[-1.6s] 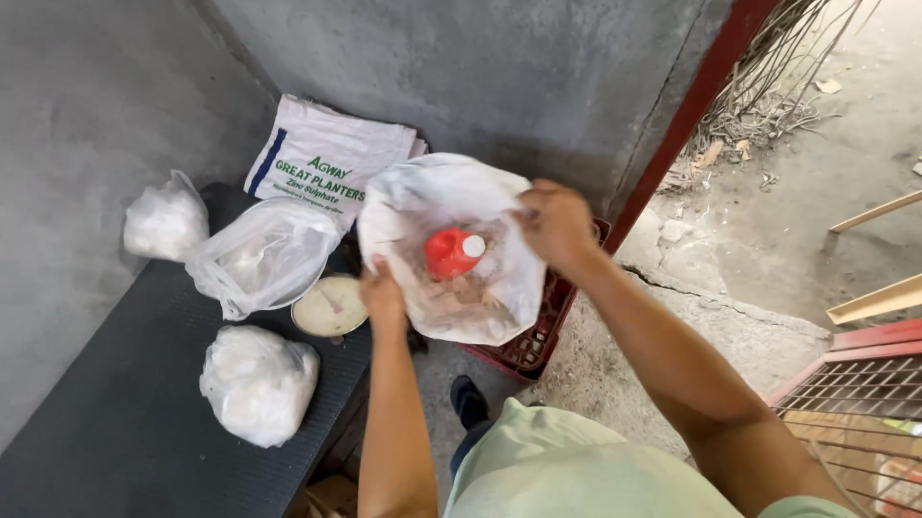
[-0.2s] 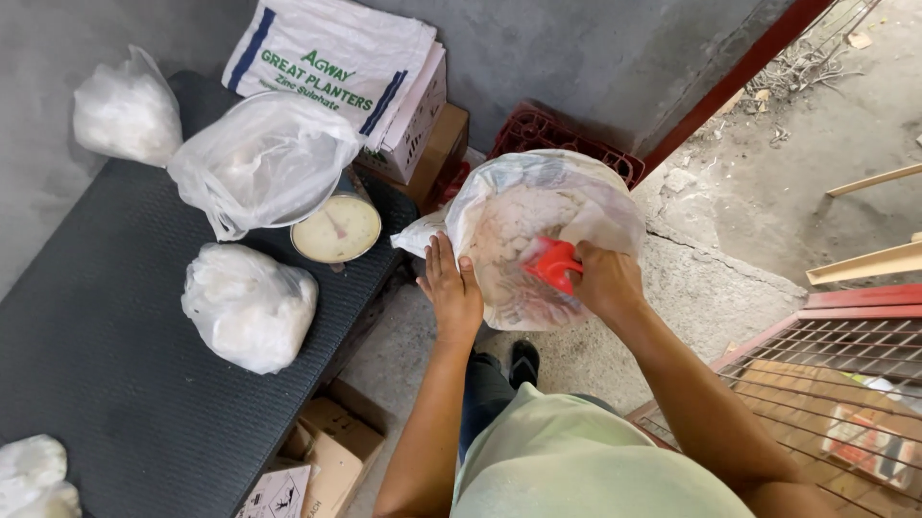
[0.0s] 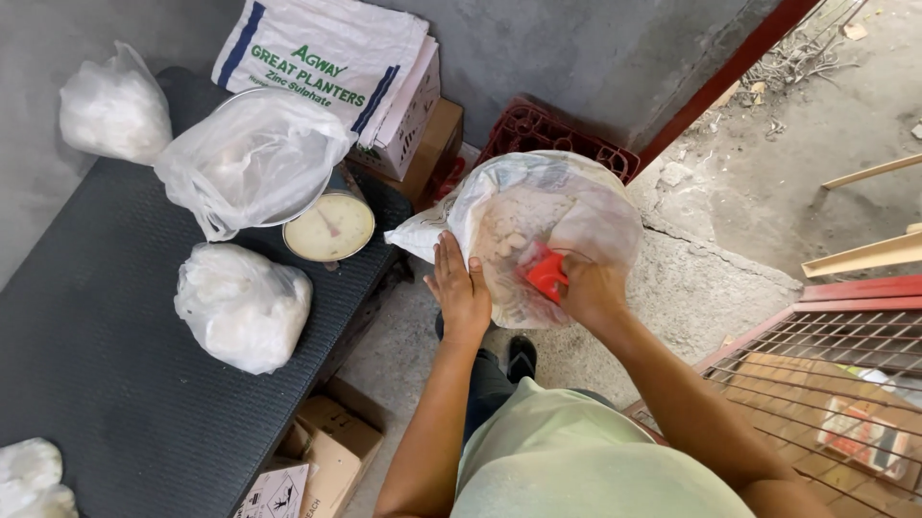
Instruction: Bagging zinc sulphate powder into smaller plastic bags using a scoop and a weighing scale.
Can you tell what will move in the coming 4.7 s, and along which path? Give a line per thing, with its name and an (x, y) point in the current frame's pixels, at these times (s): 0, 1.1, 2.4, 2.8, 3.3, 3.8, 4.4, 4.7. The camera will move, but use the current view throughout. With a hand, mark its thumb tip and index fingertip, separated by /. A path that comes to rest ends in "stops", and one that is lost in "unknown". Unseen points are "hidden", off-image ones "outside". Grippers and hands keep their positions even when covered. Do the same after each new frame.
red plastic scoop: (545, 273) (541, 239) (503, 244) (314, 184) (252, 177) (230, 169) (407, 201) (583, 251)
open clear plastic bag: (254, 161) (254, 161) (254, 161) (254, 161) (271, 170) (255, 167) (257, 181) (257, 181)
left hand: (475, 258)/(445, 233) (476, 254)/(448, 231) (407, 264)/(389, 239) (260, 248)/(156, 248) (219, 205)/(215, 208) (217, 216)/(156, 202) (318, 236)/(242, 214) (450, 251)/(405, 221)
right hand: (557, 285)/(566, 273) (551, 253)/(560, 241) (546, 236)/(552, 226) (337, 177)/(347, 152) (284, 167)/(281, 154) (275, 172)/(276, 149) (446, 203)/(459, 198) (614, 257)/(626, 256)

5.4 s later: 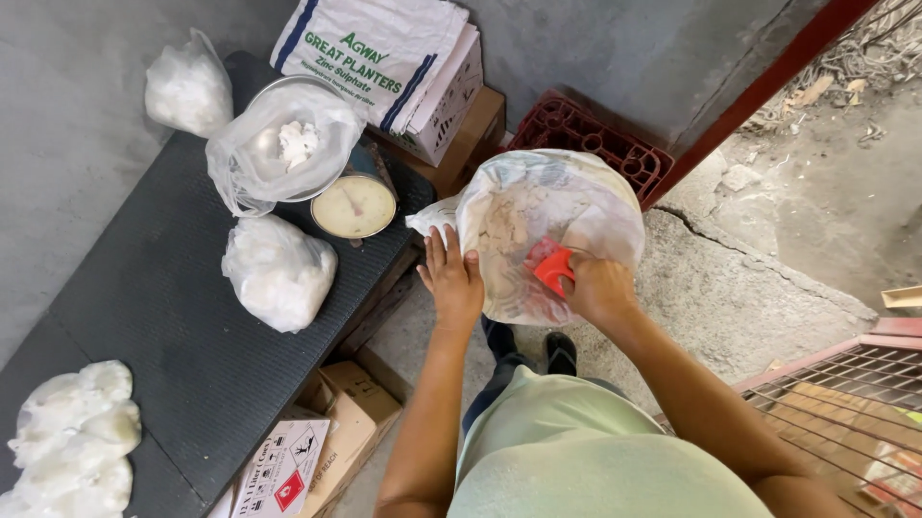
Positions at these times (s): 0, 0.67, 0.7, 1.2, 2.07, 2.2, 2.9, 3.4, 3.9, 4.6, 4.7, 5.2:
red plastic scoop: (553, 268) (539, 253) (539, 253) (534, 246) (540, 258) (544, 262) (474, 213) (316, 139) (282, 127) (324, 124) (346, 133) (494, 186)
left hand: (473, 251)/(446, 226) (469, 246)/(451, 221) (469, 246)/(451, 221) (469, 245)/(452, 222) (475, 246)/(451, 222) (476, 247)/(450, 224) (385, 246)/(348, 224) (309, 203)/(297, 183) (322, 196)/(324, 180) (358, 206)/(344, 176) (380, 213)/(366, 183) (469, 258)/(441, 227)
right hand: (561, 281)/(575, 272) (550, 270)/(564, 260) (550, 269)/(564, 260) (542, 261)/(554, 251) (556, 274)/(565, 262) (564, 280)/(572, 267) (507, 219)/(518, 208) (331, 141)/(339, 116) (297, 124)/(297, 122) (342, 131)/(360, 118) (364, 140)/(381, 132) (519, 194)/(534, 193)

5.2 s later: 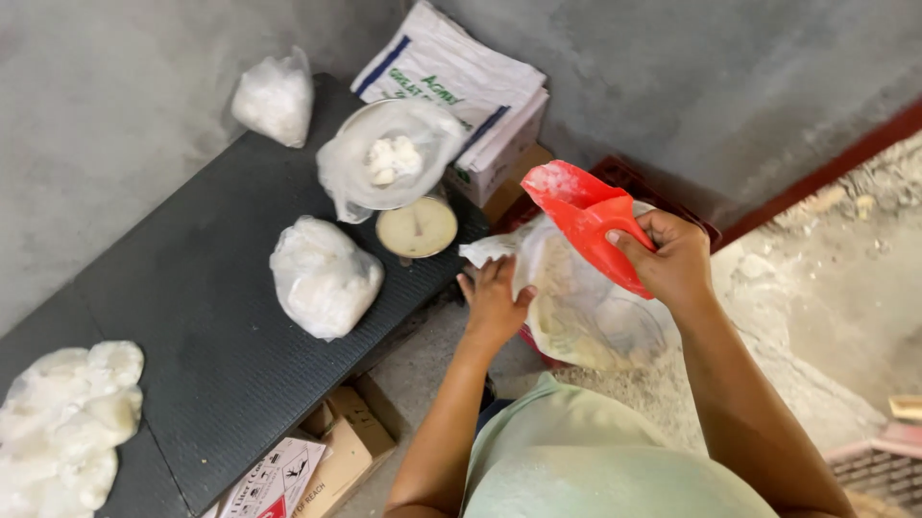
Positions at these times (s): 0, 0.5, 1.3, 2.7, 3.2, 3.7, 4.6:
red plastic scoop: (589, 223) (655, 303) (598, 332) (568, 291) (574, 273) (587, 269) (582, 255)
open white sack of powder: (598, 295) (595, 278) (587, 274) (583, 256) (581, 254) (588, 265) (594, 256)
left hand: (533, 290)/(510, 256) (547, 320)/(525, 307) (525, 309)/(535, 314) (504, 296)/(517, 301) (513, 292)/(524, 296) (522, 286)/(492, 260) (523, 258)/(511, 232)
right hand: (614, 234)/(626, 235) (687, 302)/(692, 313) (609, 328)/(613, 324) (591, 279)/(592, 283) (606, 278)/(606, 280) (599, 283)/(611, 277) (589, 273)/(599, 267)

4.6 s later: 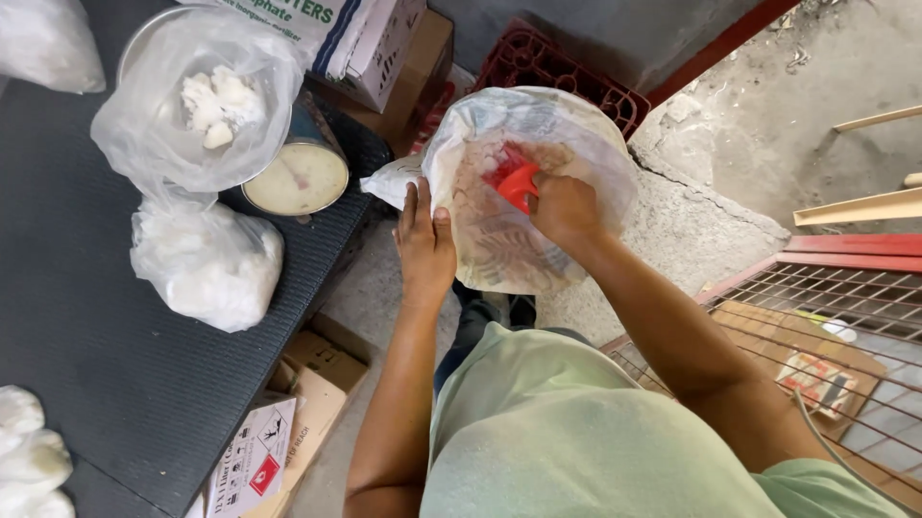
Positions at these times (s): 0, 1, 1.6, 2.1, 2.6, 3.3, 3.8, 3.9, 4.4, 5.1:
red plastic scoop: (514, 178) (527, 221) (488, 182) (205, 108) (163, 85) (402, 146) (548, 249) (542, 244) (508, 224) (492, 203)
open white sack of powder: (527, 190) (526, 207) (512, 215) (512, 215) (512, 215) (512, 215) (534, 209) (527, 201) (525, 193) (524, 194)
left hand: (443, 210)/(420, 179) (441, 238)/(407, 214) (328, 238)/(290, 215) (243, 205)/(209, 174) (240, 223)/(238, 186) (404, 238)/(375, 200) (468, 254)/(414, 228) (462, 253)/(414, 233) (455, 246)/(422, 231) (452, 250)/(424, 233)
right hand: (527, 199)/(537, 188) (553, 236)/(556, 215) (531, 186)/(553, 176) (242, 115)/(237, 91) (206, 99)/(209, 68) (444, 170)/(466, 176) (574, 264)/(589, 254) (561, 261)/(569, 248) (522, 242)/(534, 232) (503, 221)/(516, 212)

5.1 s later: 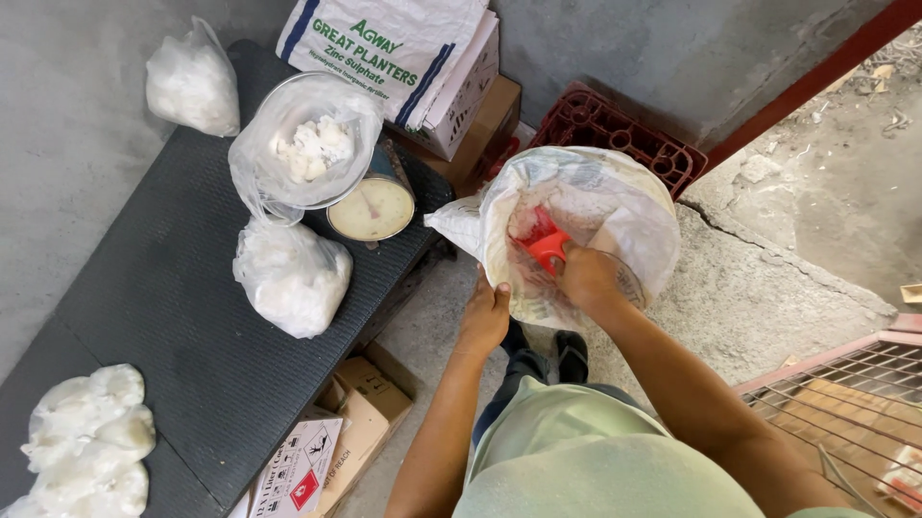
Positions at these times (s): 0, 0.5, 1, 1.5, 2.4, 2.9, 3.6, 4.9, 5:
red plastic scoop: (545, 243) (561, 253) (632, 270) (482, 207) (327, 136) (542, 200) (588, 275) (549, 238) (555, 240)
left hand: (504, 284)/(479, 267) (503, 279)/(476, 261) (499, 280)/(467, 254) (368, 255)/(336, 230) (388, 246)/(402, 225) (474, 263)/(468, 234) (513, 283)/(479, 254) (495, 275)/(479, 250) (493, 274)/(478, 250)
right hand: (554, 261)/(567, 254) (582, 274)/(591, 260) (670, 289)/(678, 276) (515, 218)/(532, 194) (354, 151)/(366, 129) (573, 198)/(568, 200) (599, 296)/(615, 287) (561, 256)/(571, 251) (566, 260)/(577, 253)

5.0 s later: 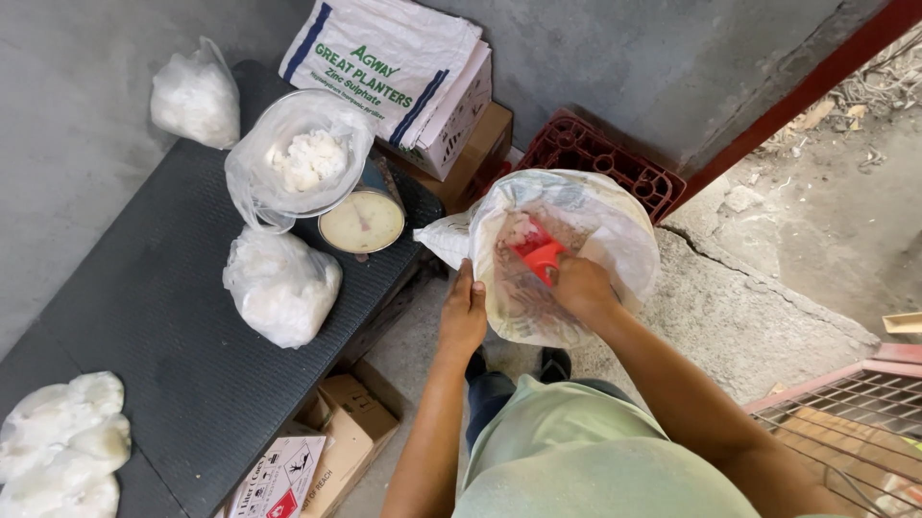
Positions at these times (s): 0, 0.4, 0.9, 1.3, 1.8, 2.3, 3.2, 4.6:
red plastic scoop: (540, 253) (559, 274) (510, 231) (329, 157) (313, 137) (486, 218) (563, 286) (552, 263)
open white sack of powder: (560, 256) (559, 258) (553, 264) (553, 264) (553, 264) (553, 264) (584, 267) (571, 264)
left hand: (479, 282)/(466, 259) (481, 280)/(464, 255) (396, 241)/(374, 212) (333, 234)/(318, 210) (348, 238)/(334, 210) (447, 258)/(438, 234) (504, 280)/(475, 257) (496, 275)/(472, 250)
right hand: (551, 273)/(561, 267) (585, 292)/(592, 285) (544, 250)/(558, 245) (347, 166)/(359, 149) (342, 154)/(355, 139) (516, 235)/(517, 232) (570, 304)/(587, 307) (565, 285)/(579, 282)

